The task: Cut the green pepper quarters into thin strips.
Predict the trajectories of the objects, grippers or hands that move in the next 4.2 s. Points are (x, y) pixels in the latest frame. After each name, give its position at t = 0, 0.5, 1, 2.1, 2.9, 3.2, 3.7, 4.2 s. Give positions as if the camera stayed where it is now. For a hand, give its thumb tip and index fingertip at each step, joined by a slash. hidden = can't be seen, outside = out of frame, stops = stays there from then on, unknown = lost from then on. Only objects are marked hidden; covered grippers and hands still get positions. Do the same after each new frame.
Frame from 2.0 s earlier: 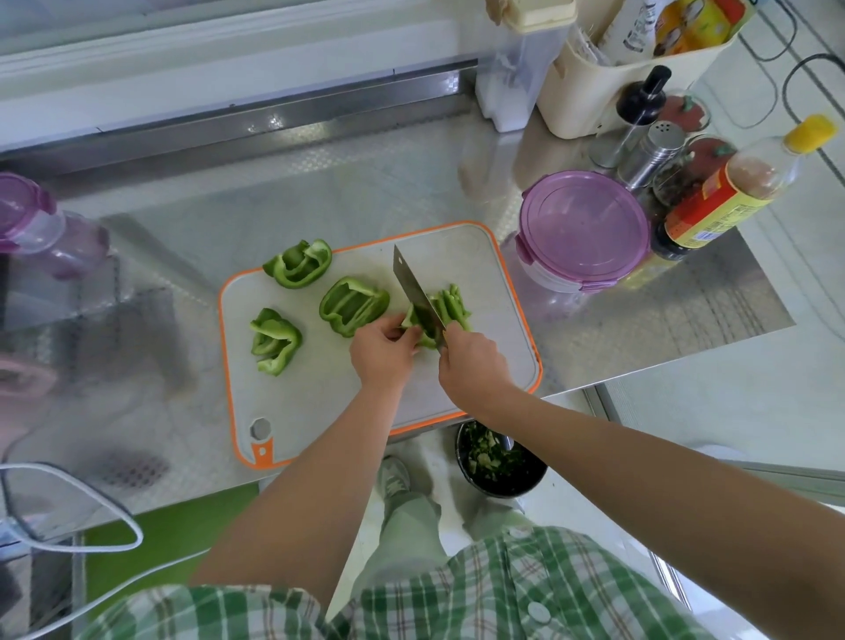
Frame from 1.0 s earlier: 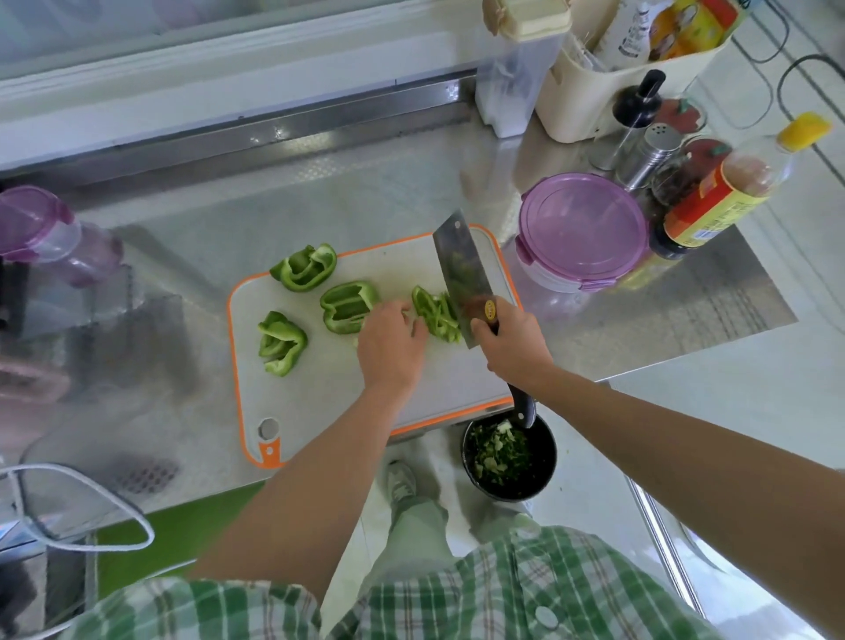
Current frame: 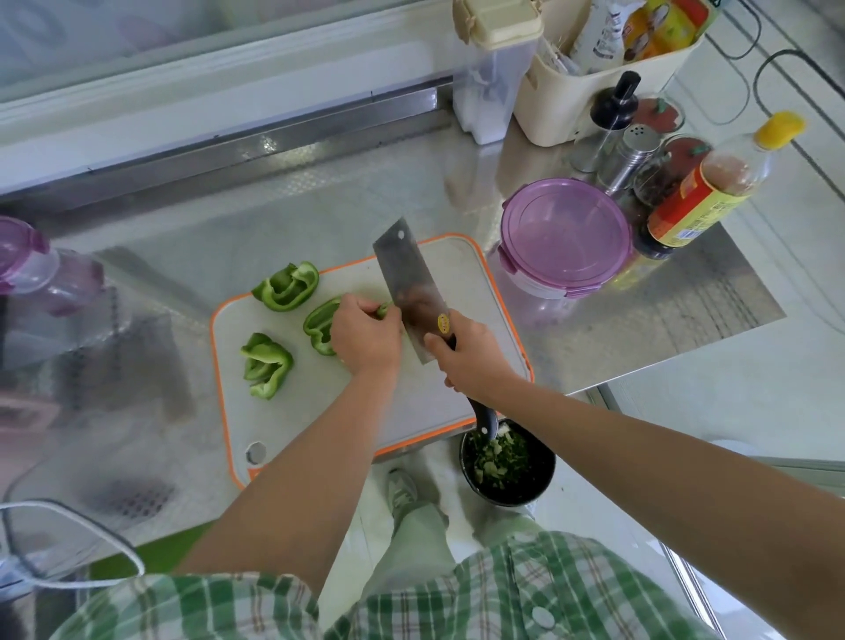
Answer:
cleaver with black handle: (415, 293) (414, 301) (430, 307) (433, 316) (429, 300) (420, 307) (419, 293) (414, 305)
curved green pepper piece: (383, 311) (381, 312) (372, 301) (406, 332) (417, 325) (414, 327) stops
left hand: (395, 308)/(379, 311) (375, 308)/(366, 318) (344, 311)/(350, 318) (407, 332)/(394, 343) (416, 329)/(418, 349) (415, 331)/(410, 347) (415, 331)/(420, 348) (414, 338)/(421, 342)
right hand: (433, 332)/(440, 338) (436, 339)/(444, 344) (448, 339)/(455, 349) (462, 352)/(470, 357) (457, 341)/(462, 345) (454, 348)/(453, 346) (447, 336)/(453, 338) (445, 345)/(449, 348)

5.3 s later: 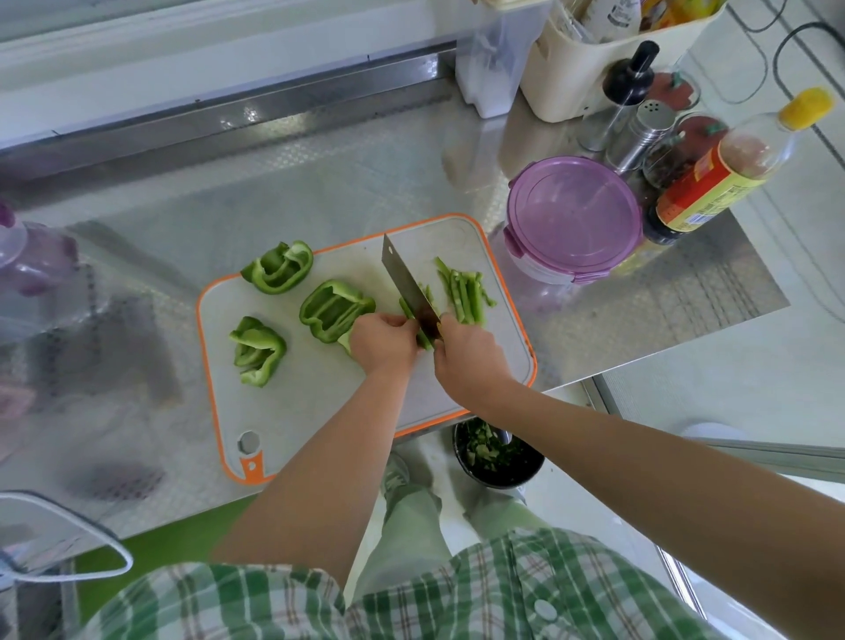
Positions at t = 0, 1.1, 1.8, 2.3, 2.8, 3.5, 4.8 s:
cleaver with black handle: (413, 292) (427, 271) (433, 293) (431, 296) (430, 299) (422, 281) (411, 286)
small pale green pepper wedge: (346, 340) (346, 340) (351, 331) (413, 332) stops
left hand: (417, 327)/(421, 335) (413, 322)/(418, 322) (356, 331)/(332, 335) (407, 322)/(403, 334) (414, 319)/(412, 334) (408, 329)/(406, 337) (407, 325)/(404, 335)
right hand: (446, 338)/(446, 338) (449, 312)/(453, 311) (451, 332)/(459, 338) (460, 335)/(464, 337) (458, 340)/(467, 343) (450, 326)/(457, 330) (442, 328)/(451, 334)

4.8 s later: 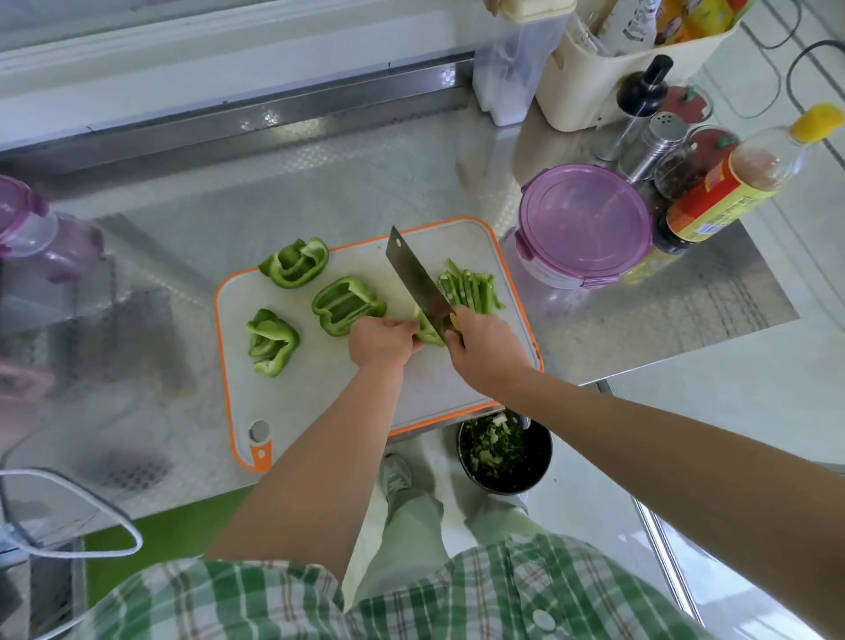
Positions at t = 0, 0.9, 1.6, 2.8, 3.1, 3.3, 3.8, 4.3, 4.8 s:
cleaver with black handle: (422, 285) (417, 284) (408, 288) (416, 282) (413, 299) (412, 301) (417, 292) (407, 293) (415, 284)
right hand: (451, 327)/(460, 332) (447, 327)/(453, 330) (440, 331)/(442, 330) (441, 325)/(449, 329) (443, 337)/(451, 341) (444, 341)/(451, 344) (444, 336)/(451, 340) (440, 340)/(444, 343) (439, 328)/(449, 334)

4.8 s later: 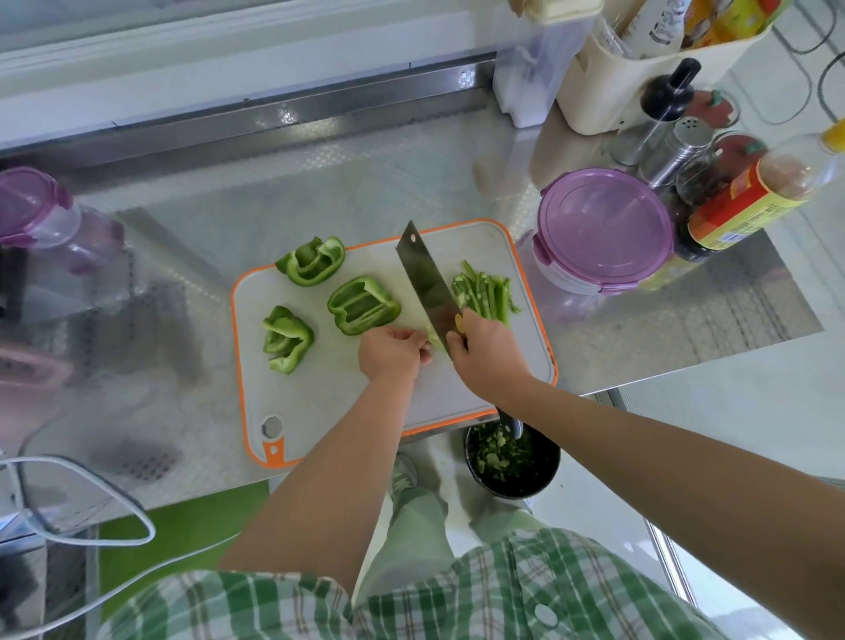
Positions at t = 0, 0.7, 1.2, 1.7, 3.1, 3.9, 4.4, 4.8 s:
cleaver with black handle: (430, 285) (422, 294) (442, 282) (465, 293) (406, 303) (392, 309) (407, 269) (457, 285)
broad green pepper quarter: (363, 305) (363, 305) (363, 305) (363, 303) (395, 333) (381, 345) (343, 372) (347, 365)
triangular green pepper end piece: hidden hidden hidden hidden hidden hidden (406, 331) (423, 326)
left hand: (425, 335)/(422, 343) (423, 337)/(422, 340) (423, 335)/(436, 342) (368, 320)/(372, 311) (400, 335)/(391, 313) (378, 347)/(368, 311) (359, 343)/(347, 327) (406, 314)/(434, 292)
right hand: (453, 330)/(463, 337) (448, 342)/(455, 346) (461, 325)/(469, 332) (481, 334)/(490, 344) (447, 339)/(452, 341) (430, 352)/(430, 352) (428, 314)/(439, 321) (470, 326)/(478, 337)

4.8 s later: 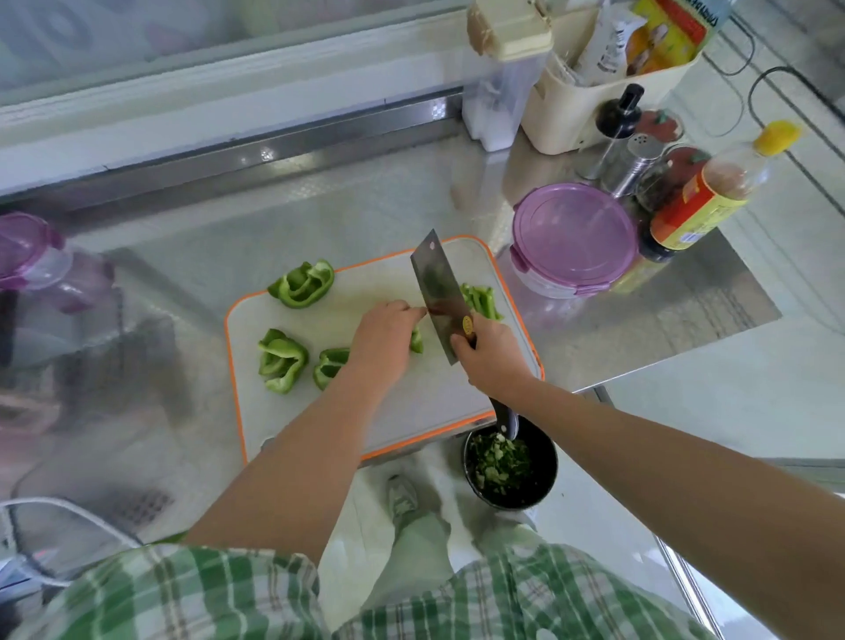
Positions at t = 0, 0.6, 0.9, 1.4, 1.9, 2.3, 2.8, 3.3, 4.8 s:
cleaver with black handle: (442, 296) (393, 338) (443, 297) (424, 300) (410, 311) (419, 300) (409, 310) (412, 302) (392, 310)
triangular green pepper end piece: (413, 338) (344, 306) (410, 329) (417, 342) (418, 341) (416, 343) (414, 344) stops
left hand: (396, 328)/(421, 305) (345, 308)/(329, 310) (408, 327)/(402, 334) (407, 331)/(412, 349) (413, 340)/(418, 353) (411, 341)/(412, 347) (410, 344)/(410, 352) stops
right hand: (458, 333)/(467, 344) (417, 373)/(424, 372) (466, 334)/(474, 340) (453, 339)/(463, 345) (448, 354)/(448, 352) (447, 341)/(455, 344) (439, 352)/(444, 357) (442, 342)/(449, 346) (432, 351)/(433, 349)

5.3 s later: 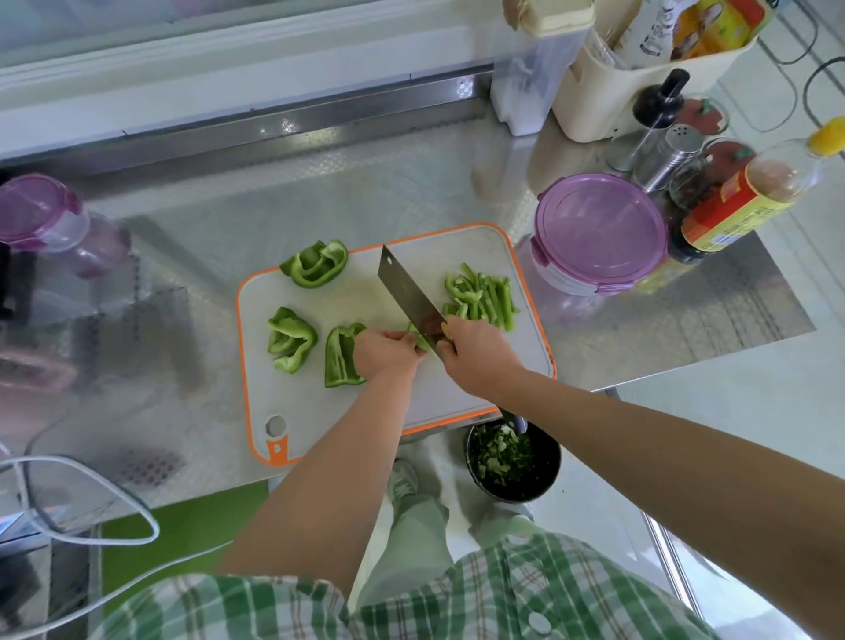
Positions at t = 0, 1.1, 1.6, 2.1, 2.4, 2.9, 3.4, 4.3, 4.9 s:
cleaver with black handle: (413, 298) (395, 309) (406, 298) (411, 311) (425, 304) (433, 301) (440, 277) (474, 270) (467, 265)
broad green pepper quarter: (345, 355) (345, 355) (345, 355) (352, 347) (356, 342) (393, 323) (405, 336) (424, 312) (425, 310)
left hand: (415, 344)/(411, 343) (407, 350)/(407, 350) (410, 345)/(413, 347) (355, 326)/(356, 318) (344, 342)/(354, 313) (387, 323)/(359, 328) (394, 335)/(371, 337) (421, 302)/(423, 301) (420, 316)/(424, 296)
right hand: (445, 339)/(453, 344) (440, 347)/(438, 345) (434, 336)/(441, 338) (436, 348)/(447, 354) (454, 341)/(467, 348) (458, 336)/(468, 345) (467, 320)/(474, 325) (488, 315)/(502, 323) (481, 311)/(494, 321)

